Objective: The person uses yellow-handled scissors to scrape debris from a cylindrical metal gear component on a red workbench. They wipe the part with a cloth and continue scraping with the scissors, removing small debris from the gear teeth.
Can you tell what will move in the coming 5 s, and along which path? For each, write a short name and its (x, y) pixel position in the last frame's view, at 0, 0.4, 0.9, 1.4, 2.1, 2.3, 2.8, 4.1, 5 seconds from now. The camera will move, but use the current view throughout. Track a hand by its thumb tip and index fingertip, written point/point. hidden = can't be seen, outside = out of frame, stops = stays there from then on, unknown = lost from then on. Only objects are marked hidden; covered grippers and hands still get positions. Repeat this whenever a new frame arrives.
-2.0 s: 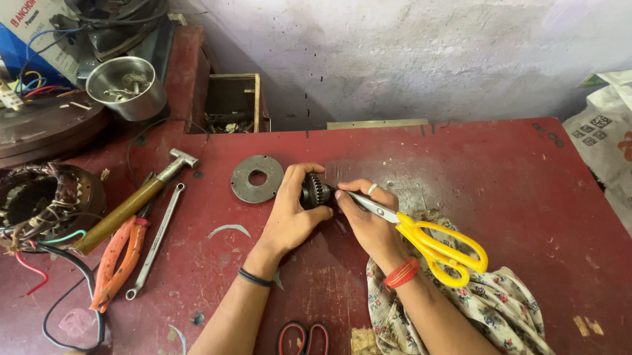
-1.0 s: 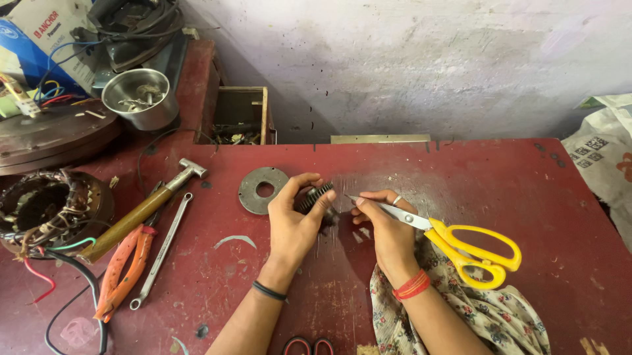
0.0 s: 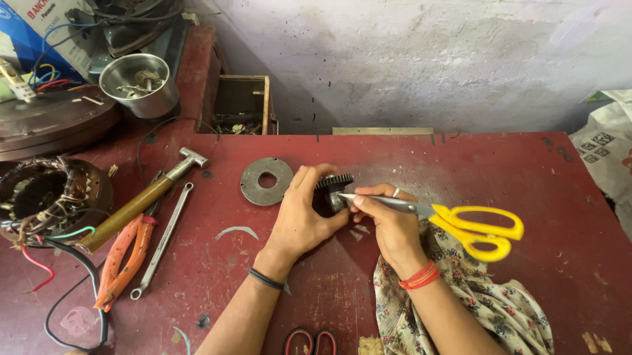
yellow-handled scissors: (438, 214) (432, 212) (431, 222) (438, 225) (430, 223) (444, 226) (422, 228) (421, 221) (585, 346)
dark metal gear with cylindrical hub: (333, 192) (328, 188) (333, 185) (327, 189) (332, 195) (332, 201) (341, 201) (329, 174) (319, 176)
left hand: (344, 209)/(332, 165) (337, 210)/(332, 162) (338, 193)/(335, 162) (341, 196)/(324, 169) (344, 215)/(332, 172) (344, 204)/(332, 175) (335, 178)/(330, 179) (343, 179)/(319, 170) (337, 184)/(321, 163)
right hand: (363, 197)/(361, 192) (357, 199)/(354, 194) (355, 200)/(354, 196) (363, 193)/(362, 188) (356, 192)/(352, 184) (369, 185)/(366, 179) (356, 191)/(353, 189) (357, 182)/(356, 176) unknown

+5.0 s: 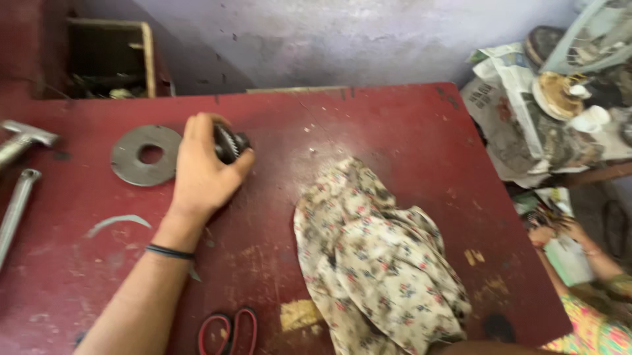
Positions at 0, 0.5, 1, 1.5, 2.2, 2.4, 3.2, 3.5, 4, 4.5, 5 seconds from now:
yellow-handled scissors: (475, 274) (582, 346) (486, 213) (335, 192) (320, 204) (313, 209) (342, 180) (347, 169) (350, 170) (349, 170) (350, 178)
dark metal gear with cylindrical hub: (227, 145) (227, 144) (225, 144) (233, 152) (234, 150) (233, 148) (236, 148) (234, 152) (237, 154) stops
floral cloth: (380, 264) (380, 264) (465, 217) (449, 196) stops
left hand: (249, 153)/(227, 129) (246, 150)/(224, 126) (245, 157)/(227, 126) (243, 163)/(226, 128) (245, 158)/(225, 130) (243, 161)/(226, 129) (243, 139)/(242, 125) (236, 132)/(242, 132) stops

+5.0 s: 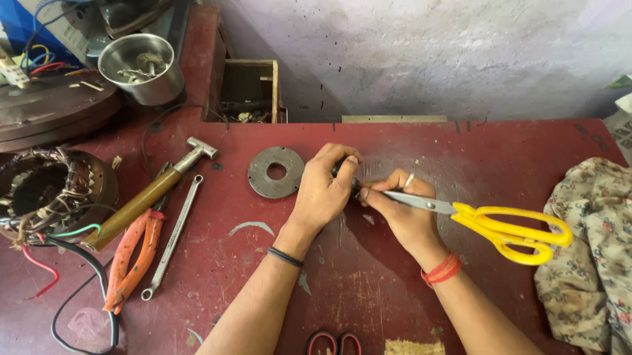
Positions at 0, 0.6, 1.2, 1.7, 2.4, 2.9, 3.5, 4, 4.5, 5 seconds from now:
yellow-handled scissors: (460, 212) (455, 202) (460, 211) (459, 217) (461, 215) (475, 210) (479, 197) (459, 234) (453, 245) (447, 256)
dark metal gear with cylindrical hub: (349, 179) (348, 178) (346, 176) (342, 173) (347, 180) (359, 164) (356, 162) (354, 163) (354, 168) (354, 168)
left hand: (351, 158)/(356, 158) (351, 158)/(356, 158) (346, 156)/(350, 156) (331, 145)/(347, 145) (352, 148)/(354, 152) (360, 168)/(368, 157) (366, 186)/(367, 151) (364, 185)/(368, 157) stops
right hand: (370, 187)/(378, 190) (368, 185)/(375, 187) (369, 190)/(377, 187) (370, 185)/(371, 179) (368, 192)/(368, 185) (384, 179)/(384, 171) (384, 172)/(384, 169) (379, 176)/(380, 176) (377, 180)/(382, 183) (376, 182)/(384, 188)

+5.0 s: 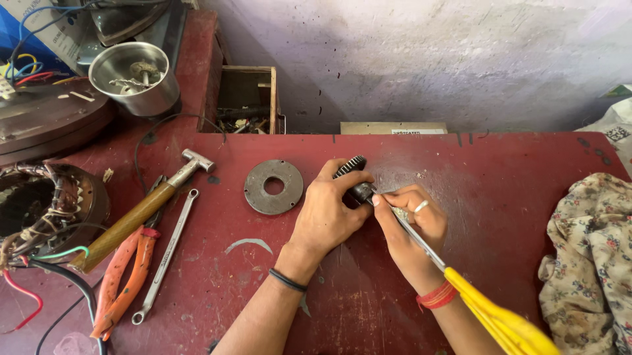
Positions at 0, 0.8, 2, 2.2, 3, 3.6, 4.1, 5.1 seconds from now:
yellow-handled scissors: (452, 276) (459, 271) (464, 268) (469, 273) (456, 273) (461, 258) (465, 256) (470, 252)

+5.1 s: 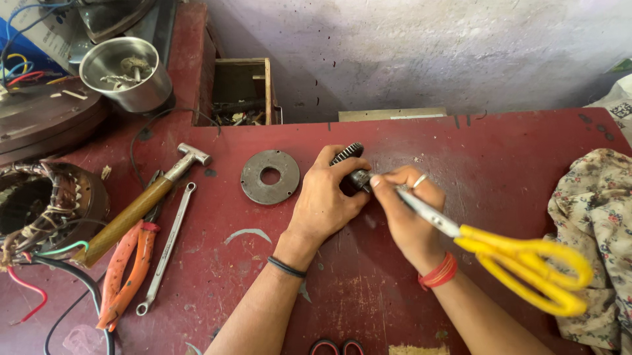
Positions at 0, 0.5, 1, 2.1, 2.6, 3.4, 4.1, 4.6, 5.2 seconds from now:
yellow-handled scissors: (465, 237) (460, 252) (461, 249) (458, 251) (453, 254) (440, 260) (462, 250) (467, 239) (463, 254)

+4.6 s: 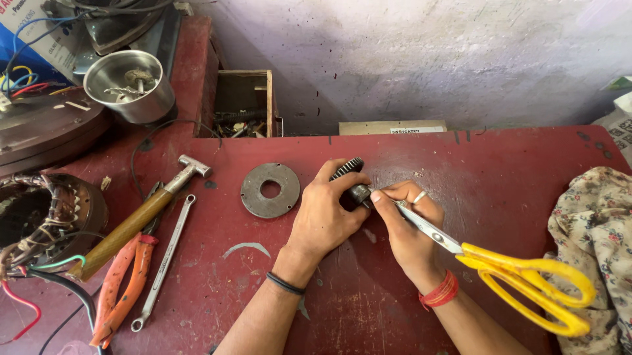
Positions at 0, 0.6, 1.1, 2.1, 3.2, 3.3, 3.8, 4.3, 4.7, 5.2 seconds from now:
yellow-handled scissors: (466, 253) (462, 268) (461, 266) (475, 243) (479, 237) (476, 240) (483, 241) (482, 243) (477, 254) (472, 264)
left hand: (364, 205)/(366, 178) (364, 206)/(366, 178) (365, 204)/(366, 177) (362, 205)/(359, 152) (373, 199)/(370, 167) (374, 201)/(368, 173) stops
right hand: (375, 199)/(380, 204) (377, 200)/(382, 205) (374, 201)/(379, 208) (386, 192)/(386, 195) (385, 192)/(384, 192) (383, 194)/(381, 196) (386, 193)/(386, 198) (387, 192)/(389, 199) (381, 196)/(386, 203) (376, 200)/(384, 204)

